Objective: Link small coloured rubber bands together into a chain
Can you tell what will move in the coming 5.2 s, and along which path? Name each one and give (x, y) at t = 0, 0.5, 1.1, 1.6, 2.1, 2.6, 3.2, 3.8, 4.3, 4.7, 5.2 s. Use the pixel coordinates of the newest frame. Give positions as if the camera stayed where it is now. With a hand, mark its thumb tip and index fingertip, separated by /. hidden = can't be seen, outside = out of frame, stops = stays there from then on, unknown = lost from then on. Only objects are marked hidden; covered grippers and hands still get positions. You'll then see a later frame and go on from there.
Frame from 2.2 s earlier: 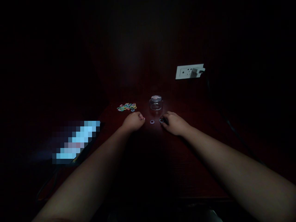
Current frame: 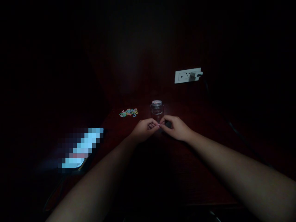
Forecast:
left hand: (160, 127)/(159, 128) (160, 128)/(159, 127) (159, 125)/(157, 126) (159, 125)/(157, 126) (161, 128)/(160, 129) (158, 124)/(156, 126) (153, 121)/(153, 121) (156, 128)/(156, 132) (157, 127)/(156, 130) (158, 129)/(157, 135) (158, 127)/(158, 129)
right hand: (161, 127)/(160, 126) (161, 126)/(161, 127) (162, 124)/(163, 126) (160, 127)/(161, 127) (166, 122)/(167, 124) (160, 127)/(161, 128) (157, 130)/(159, 131) (160, 126)/(163, 130) (160, 125)/(163, 129) (158, 127)/(161, 133) (161, 124)/(161, 125)

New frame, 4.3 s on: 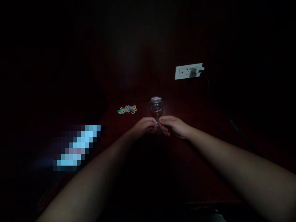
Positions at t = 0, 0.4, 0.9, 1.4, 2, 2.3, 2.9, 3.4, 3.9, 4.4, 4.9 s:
left hand: (156, 124)/(156, 127) (157, 126)/(156, 132) (157, 124)/(157, 126) (158, 123)/(158, 126) (159, 124)/(157, 123) (159, 124)/(157, 124) (159, 124)/(157, 124) (161, 127)/(157, 122) (161, 125)/(157, 121) stops

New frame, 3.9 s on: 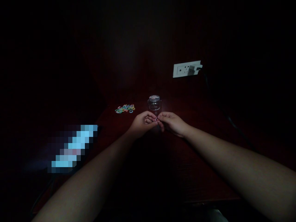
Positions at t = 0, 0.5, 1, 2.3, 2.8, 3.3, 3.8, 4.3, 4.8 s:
left hand: (159, 124)/(156, 119) (158, 123)/(155, 120) (157, 122)/(154, 121) (157, 122)/(154, 121) (157, 121)/(154, 121) (156, 119)/(155, 122) (156, 119)/(156, 122) (156, 120)/(155, 119) (157, 122)/(155, 120)
right hand: (157, 117)/(159, 121) (156, 118)/(159, 120) (155, 124)/(157, 121) (156, 122)/(158, 122) stops

